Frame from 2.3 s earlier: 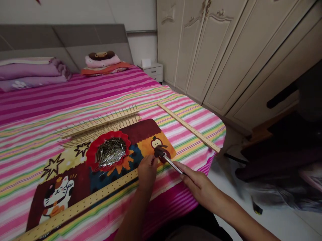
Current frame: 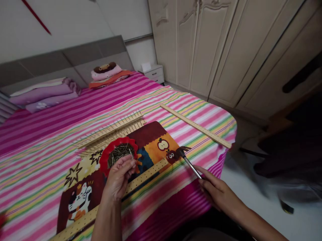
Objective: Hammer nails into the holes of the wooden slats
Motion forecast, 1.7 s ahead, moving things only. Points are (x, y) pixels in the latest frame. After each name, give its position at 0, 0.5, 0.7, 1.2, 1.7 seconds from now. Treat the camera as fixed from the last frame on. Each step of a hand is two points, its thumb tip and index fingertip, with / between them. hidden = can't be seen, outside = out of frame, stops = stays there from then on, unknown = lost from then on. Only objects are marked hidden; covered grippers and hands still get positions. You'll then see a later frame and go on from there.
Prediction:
claw hammer with metal shaft: (194, 169) (194, 168) (196, 169) (192, 168) (177, 168)
thin metal nail: (131, 154) (156, 160) (159, 161) stops
left hand: (136, 162)/(133, 157) (160, 159)/(154, 159) (160, 159)/(155, 159) (162, 160)/(159, 161) (161, 161)/(159, 162)
right hand: (199, 178)/(191, 166) (199, 178)/(192, 165) (199, 177)/(192, 164) (198, 178)/(188, 163) (185, 178)/(171, 163)

